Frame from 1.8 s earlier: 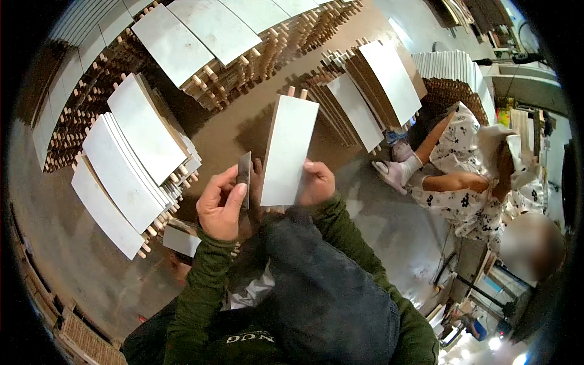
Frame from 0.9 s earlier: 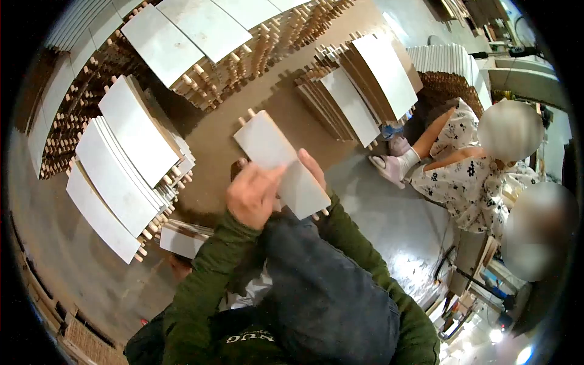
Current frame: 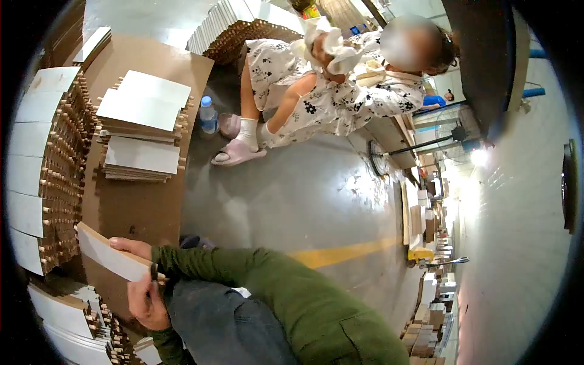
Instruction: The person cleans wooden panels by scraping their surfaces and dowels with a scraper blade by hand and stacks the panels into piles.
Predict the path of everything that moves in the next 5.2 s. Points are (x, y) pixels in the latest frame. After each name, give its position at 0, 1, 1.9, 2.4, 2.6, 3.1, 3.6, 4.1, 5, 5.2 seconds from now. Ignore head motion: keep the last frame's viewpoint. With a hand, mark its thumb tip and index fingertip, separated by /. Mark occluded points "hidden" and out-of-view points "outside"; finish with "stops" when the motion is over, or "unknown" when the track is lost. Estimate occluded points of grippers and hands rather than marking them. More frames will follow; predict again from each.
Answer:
metal scraper blade: hidden (139, 292) (137, 286) (164, 328) (163, 329) (157, 329) (99, 279) (121, 255) (118, 270) (149, 270)
white wooden panel with dowels: (113, 255) (99, 176) (82, 191) stops
white wooden panel with dowels: (60, 312) (60, 312) (60, 312) (60, 312) (57, 302) (64, 295) (135, 261) (130, 251) (113, 258) (110, 254)
left hand: (147, 285)/(142, 274) (145, 303)/(134, 292) (143, 298)/(133, 289) (166, 332)/(156, 326) (165, 334)/(155, 328) (158, 333)/(148, 326) (106, 290)/(97, 282) (126, 267)/(118, 259) (129, 284)/(120, 277) (149, 282)/(142, 275)
right hand: (112, 238)/(108, 256) (153, 171)/(161, 141) (175, 153)/(194, 133) (84, 323)/(63, 302) (79, 311)/(63, 286) (88, 308)/(57, 270) (154, 245)/(143, 264) (149, 235)/(150, 260) (130, 246)/(128, 269) (127, 244)/(121, 263)

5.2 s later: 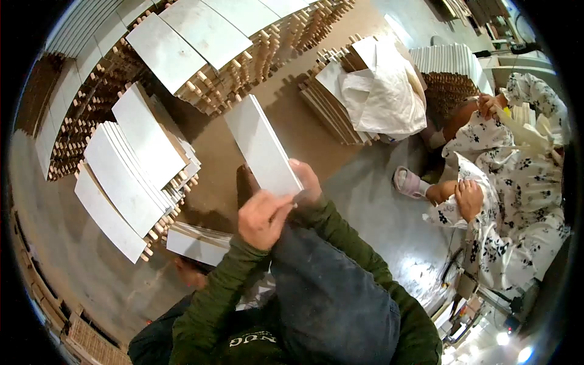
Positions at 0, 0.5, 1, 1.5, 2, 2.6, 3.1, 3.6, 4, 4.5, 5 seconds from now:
metal scraper blade: (297, 197) (237, 145) (238, 145) (248, 160) (264, 169) (284, 180) (266, 196) (263, 200) stops
white wooden panel with dowels: (264, 149) (268, 169) (284, 168) (290, 163) (279, 167) (311, 169) (391, 162) (414, 84) (356, 103) (364, 105) (346, 91)
white cloth bag: (386, 93) (386, 93) (386, 93) (386, 93) (386, 93) (386, 93) (386, 93) (374, 58) (394, 74) (389, 74) (389, 74)
left hand: (284, 204)/(287, 195) (241, 165)/(238, 152) (233, 156)/(230, 143) (245, 170)/(242, 158) (284, 188)/(288, 175) (273, 194)/(274, 182) (260, 204)/(259, 194) (260, 209)/(258, 197) stops
right hand: (294, 159)/(270, 166) (299, 172)/(275, 179) (320, 172)/(298, 177) (324, 158)/(282, 161) (303, 161)/(278, 166) (338, 175)/(312, 166) (410, 177)/(391, 160) (439, 100)/(411, 78) (378, 108)/(365, 87) (367, 129)/(388, 102) (360, 116)/(371, 96)

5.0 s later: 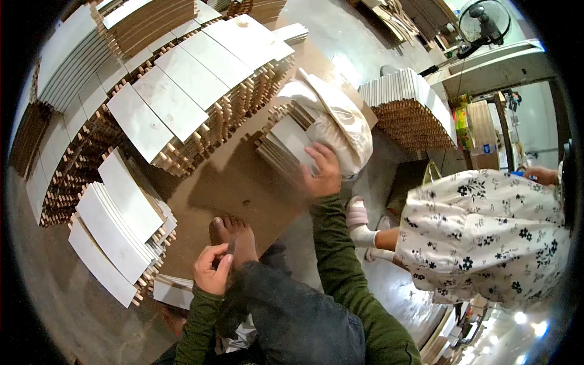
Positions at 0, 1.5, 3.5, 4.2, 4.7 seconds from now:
metal scraper blade: (230, 247) (233, 249) outside hidden hidden
left hand: (229, 256)/(225, 246) (232, 256)/(228, 247) outside unknown
right hand: (306, 165)/(313, 146) (318, 177)/(326, 165) (218, 288)/(210, 256) (109, 307)/(89, 273) (127, 316)/(96, 300)

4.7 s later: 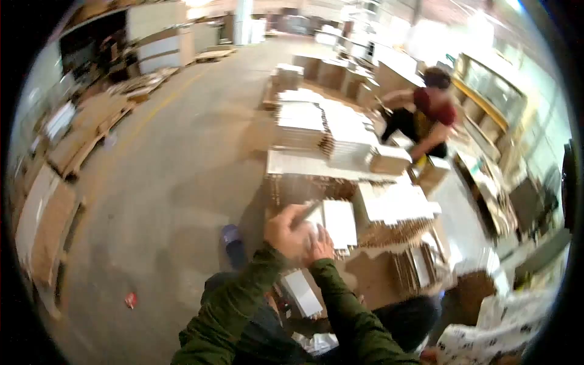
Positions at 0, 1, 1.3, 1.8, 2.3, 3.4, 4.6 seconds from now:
white wooden panel with dowels: (315, 221) (297, 295) (293, 307) (299, 315) (297, 314) (307, 276) (307, 284)
left hand: (309, 223)/(306, 208) (316, 288)/(325, 287) (321, 294)/(335, 293) (321, 297)/(335, 294) (321, 298)/(337, 296) (330, 270)/(332, 276) (329, 243)/(337, 236)
right hand: (301, 250)/(308, 225) (366, 340)/(366, 316) (411, 335)/(440, 319) (394, 353)/(417, 344) (443, 351)/(441, 342) (378, 290)/(372, 271) (342, 272)/(325, 268)

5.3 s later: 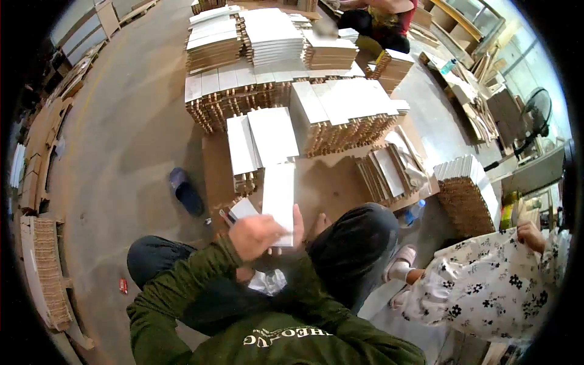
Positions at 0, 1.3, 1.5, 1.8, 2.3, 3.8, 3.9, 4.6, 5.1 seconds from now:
metal scraper blade: hidden (197, 195) (199, 194) (221, 207) (261, 229) hidden (208, 244) hidden hidden
white wooden panel with dowels: (278, 203) (264, 224) (276, 220) (270, 223) (257, 234) (402, 243) (459, 251) (402, 202) hidden
left hand: (274, 235)/(281, 230) (206, 204)/(204, 192) (212, 206)/(213, 196) (227, 210)/(225, 199) (247, 231)/(249, 225) (239, 263)/(237, 258) (206, 250)/(203, 244) (212, 227)/(210, 216) (192, 243)/(195, 239)
right hand: (293, 206)/(270, 200) (270, 221)/(264, 199) (292, 215)/(265, 201) (271, 227)/(258, 214) (278, 230)/(256, 230) (407, 249)/(380, 230) (461, 263)/(436, 227) (391, 207)/(398, 202) (376, 212)/(387, 202)

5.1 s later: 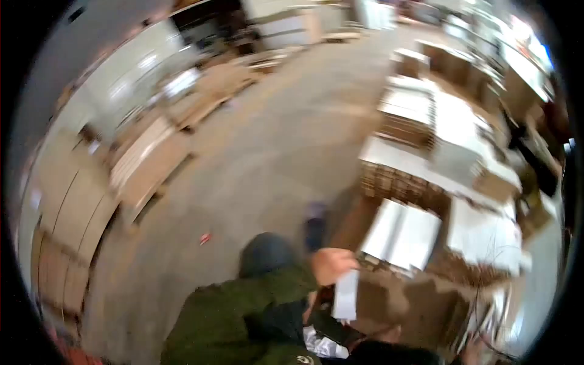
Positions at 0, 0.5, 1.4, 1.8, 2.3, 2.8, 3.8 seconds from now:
metal scraper blade: hidden hidden (400, 273) (392, 268) hidden hidden (354, 195)
left hand: (347, 270)/(353, 268) (380, 274)/(380, 271) (390, 273)/(398, 268) (384, 275)/(392, 271) (368, 269)/(374, 267) (359, 269)/(362, 264) (350, 194)/(353, 183)
right hand: (470, 331)/(481, 326) (459, 292)/(470, 280) (472, 324)/(483, 323) (475, 302)/(482, 295) (416, 279)/(423, 257) (396, 284)/(403, 260) (375, 241)/(375, 228)

